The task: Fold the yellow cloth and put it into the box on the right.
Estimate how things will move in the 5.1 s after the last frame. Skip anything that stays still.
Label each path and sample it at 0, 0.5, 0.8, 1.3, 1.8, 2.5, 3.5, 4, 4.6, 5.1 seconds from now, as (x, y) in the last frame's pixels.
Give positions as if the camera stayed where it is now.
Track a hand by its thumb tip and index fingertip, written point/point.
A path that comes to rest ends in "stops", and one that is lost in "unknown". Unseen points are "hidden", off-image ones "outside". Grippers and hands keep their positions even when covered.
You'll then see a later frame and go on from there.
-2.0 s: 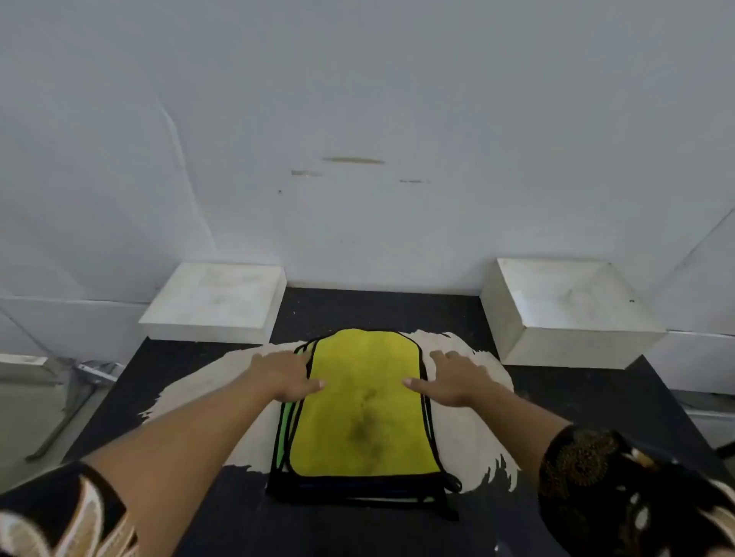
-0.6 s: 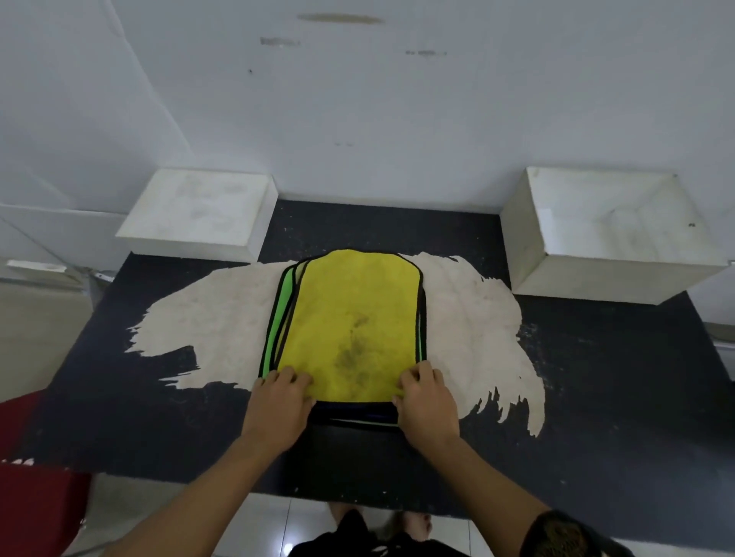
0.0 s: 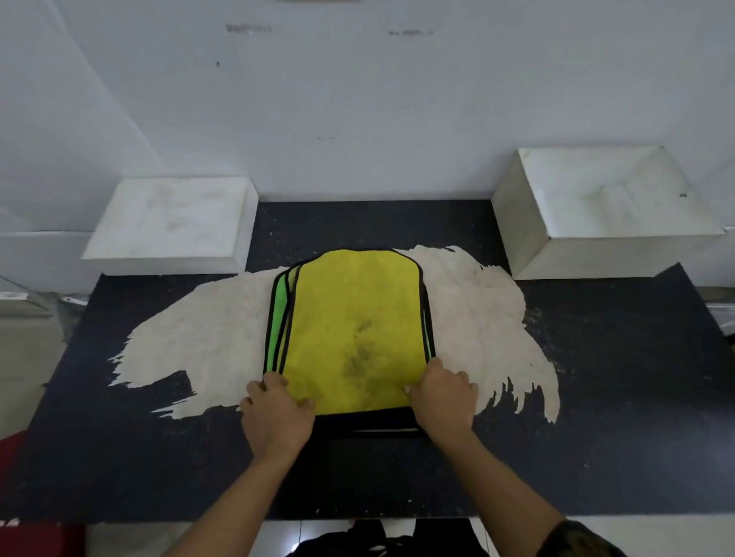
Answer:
bright yellow cloth with grey back: (355, 331) (355, 321) (353, 318) (353, 316) (356, 319) (356, 325) (455, 334) (561, 309) (568, 395) (561, 398)
left hand: (309, 401)/(286, 387) (281, 387)/(290, 370) (289, 362)/(303, 345) (276, 379)/(291, 355) (291, 341)/(291, 347) (291, 340)/(298, 330) (382, 296)/(391, 293) (489, 285)/(493, 245) (505, 433)/(492, 396) (517, 455)/(473, 417)
right hand: (410, 380)/(428, 378) (411, 382)/(427, 385) (369, 371)/(397, 348) (419, 378)/(415, 370) (400, 337)/(407, 372) (432, 359)/(415, 347) (553, 346)/(528, 332) (666, 320)/(628, 293) (657, 441)/(637, 418) (662, 448)/(658, 438)

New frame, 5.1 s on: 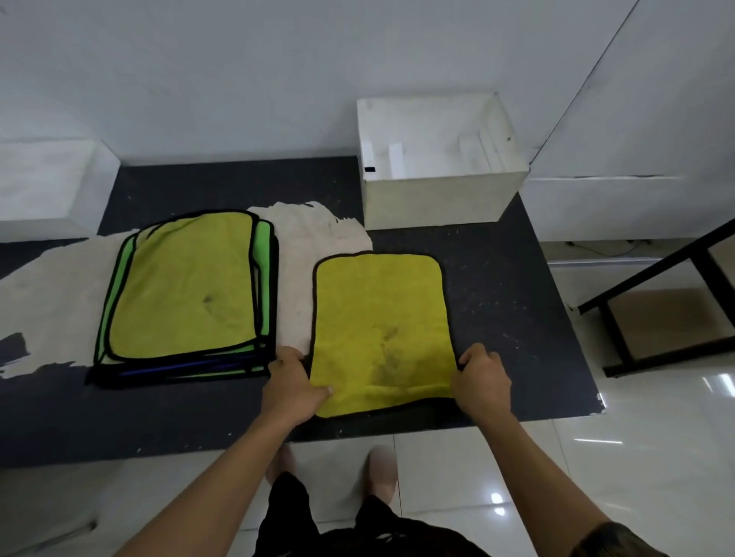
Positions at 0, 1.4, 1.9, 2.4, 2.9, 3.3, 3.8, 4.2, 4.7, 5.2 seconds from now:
bright yellow cloth with grey back: (381, 333) (386, 320) (385, 317) (382, 305) (378, 293) (377, 292) (392, 303) (407, 311) (414, 320) (426, 335)
left hand: (334, 386)/(302, 357) (325, 384)/(329, 382) (319, 339)/(315, 331) (307, 299)/(308, 300) (320, 289)/(315, 286) (329, 313)/(310, 315) (327, 328)/(326, 316) (341, 336)/(343, 327) (369, 334)/(363, 303) (467, 288)/(448, 297)
right hand: (467, 370)/(466, 362) (458, 404)/(454, 394) (458, 322)/(464, 325) (455, 292)/(458, 299) (440, 280)/(451, 265) (430, 300)/(453, 299) (460, 315)/(466, 320) (485, 331)/(482, 330) (468, 313)/(490, 328) (481, 319)/(483, 304)

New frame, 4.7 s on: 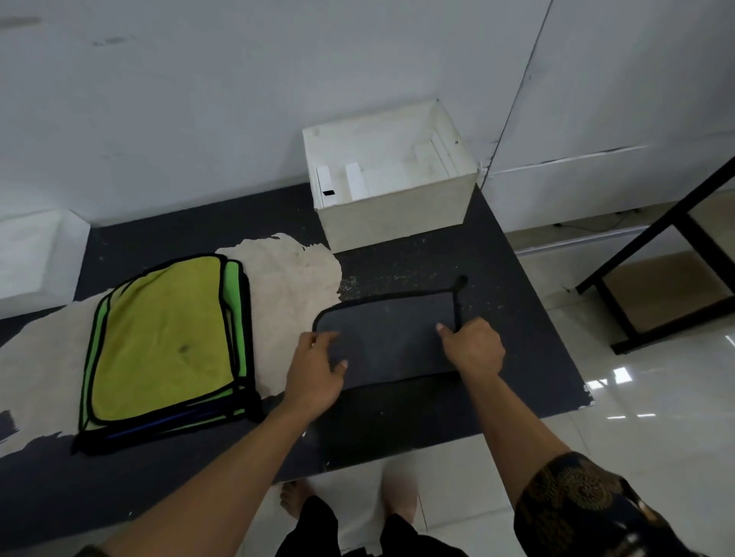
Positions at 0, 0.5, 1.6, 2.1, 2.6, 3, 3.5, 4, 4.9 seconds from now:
bright yellow cloth with grey back: (387, 339) (402, 351) (384, 339) (368, 337) (359, 340) (357, 341) (349, 339) (348, 340) (355, 335)
left hand: (343, 360)/(335, 329) (434, 299)/(419, 310) (381, 290)/(380, 293) (351, 302)/(350, 301) (329, 323)/(324, 324) (340, 335)/(312, 318) (343, 348)/(336, 307) (346, 357)/(332, 315) (325, 327)/(327, 314)
right hand: (440, 323)/(467, 334) (454, 327)/(455, 311) (424, 353)/(429, 340) (392, 366)/(390, 358) (379, 388)/(373, 378) (370, 388)/(365, 378) (360, 356)/(358, 320) (362, 355)/(361, 315) (379, 328)/(395, 322)

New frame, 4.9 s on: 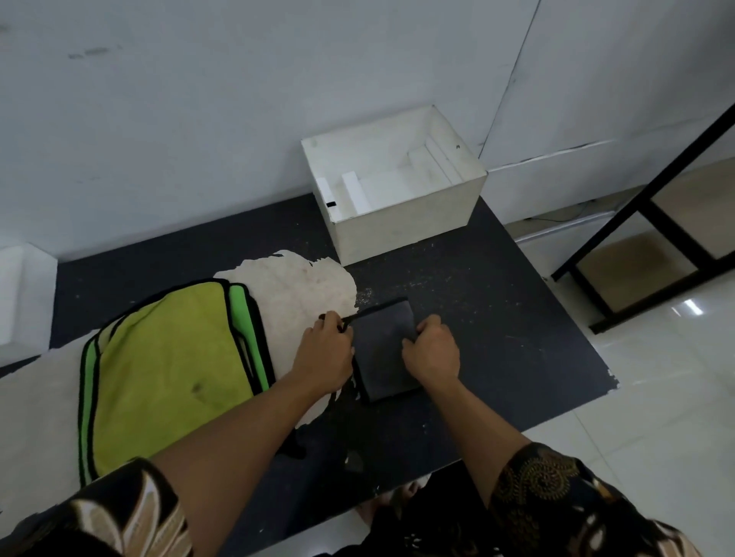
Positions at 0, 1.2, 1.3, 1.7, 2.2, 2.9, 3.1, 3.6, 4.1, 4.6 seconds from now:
bright yellow cloth with grey back: (382, 349) (388, 365) (390, 366) (388, 356) (370, 349) (366, 351) (368, 346) (365, 349) (362, 356) (362, 359)
left hand: (352, 345)/(349, 330) (418, 321)/(386, 301) (413, 319)/(383, 304) (377, 313)/(371, 313) (343, 327)/(342, 328) (342, 326)/(332, 321) (368, 353)/(355, 315) (372, 388)/(354, 338) (363, 405)/(367, 364) (355, 364)/(347, 354)
right hand: (407, 339)/(422, 331) (409, 353)/(410, 333) (409, 359)/(421, 341) (417, 368)/(419, 354) (396, 393)/(386, 374) (381, 377)/(382, 382) (381, 384)/(377, 356) (378, 391)/(373, 352) (372, 361)/(387, 350) (361, 356)/(375, 359)

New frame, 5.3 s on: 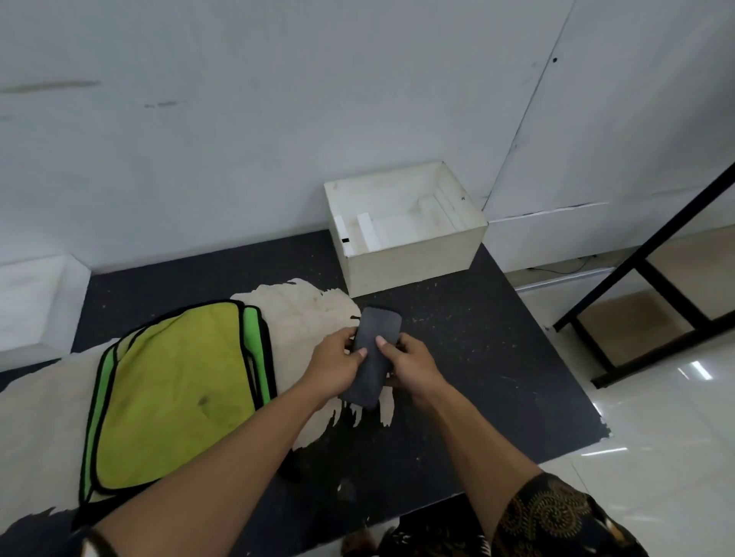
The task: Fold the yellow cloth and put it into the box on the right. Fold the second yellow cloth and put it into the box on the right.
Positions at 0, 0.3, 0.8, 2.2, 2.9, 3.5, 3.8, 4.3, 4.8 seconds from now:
bright yellow cloth with grey back: (371, 356) (397, 317) (435, 288) (417, 247) (415, 227) (419, 232) (415, 221) stops
left hand: (363, 346)/(364, 329) (396, 299)/(399, 311) (438, 286)/(427, 278) (411, 241)/(396, 228) (398, 235)/(387, 224) (395, 224)/(385, 212) (388, 225)/(369, 205) (258, 347)/(240, 312) (182, 490)/(183, 436)
right hand: (378, 339)/(375, 335) (407, 302)/(405, 292) (439, 273)/(439, 266) (420, 206)/(417, 196) (409, 240)/(405, 213) (399, 227)/(407, 210) (389, 215)/(402, 199) (293, 333)/(318, 299) (224, 457)/(234, 414)

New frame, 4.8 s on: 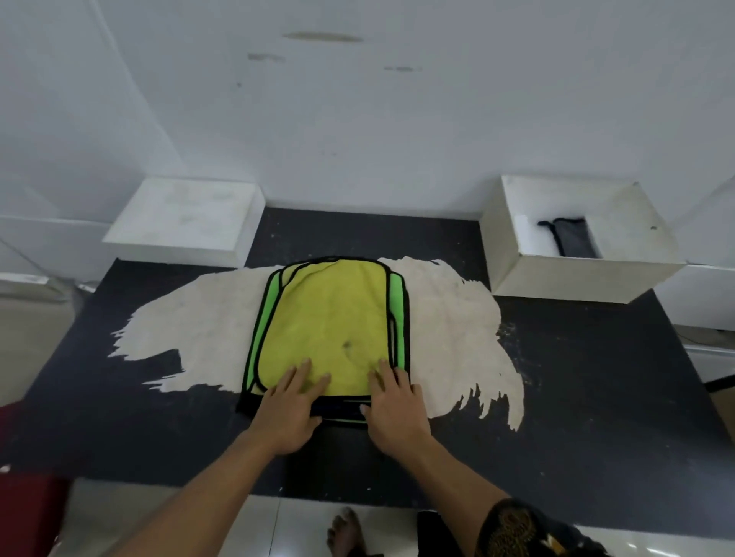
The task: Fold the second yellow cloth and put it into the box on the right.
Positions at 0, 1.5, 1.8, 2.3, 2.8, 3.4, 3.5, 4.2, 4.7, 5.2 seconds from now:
pale yellow cloth with small stain: (327, 326) (331, 327) (330, 329) (336, 317) (331, 309) (336, 311) (338, 303) (336, 294) (416, 282) (526, 267)
left hand: (321, 416)/(328, 370) (293, 388)/(277, 372) (263, 372)/(263, 363) (274, 355)/(291, 339) (268, 332)/(275, 326) (262, 307)/(268, 306) (270, 299)/(273, 305) (262, 278)/(277, 264) (324, 262)/(354, 239) (439, 250)/(466, 206)
right hand: (363, 402)/(373, 367) (396, 382)/(390, 365) (383, 395)/(389, 380) (330, 393)/(345, 353) (382, 359)/(386, 357) (394, 302)/(396, 327) (386, 302)/(397, 320) (387, 281)/(381, 275) (499, 291)/(491, 263) (657, 288)/(658, 242)

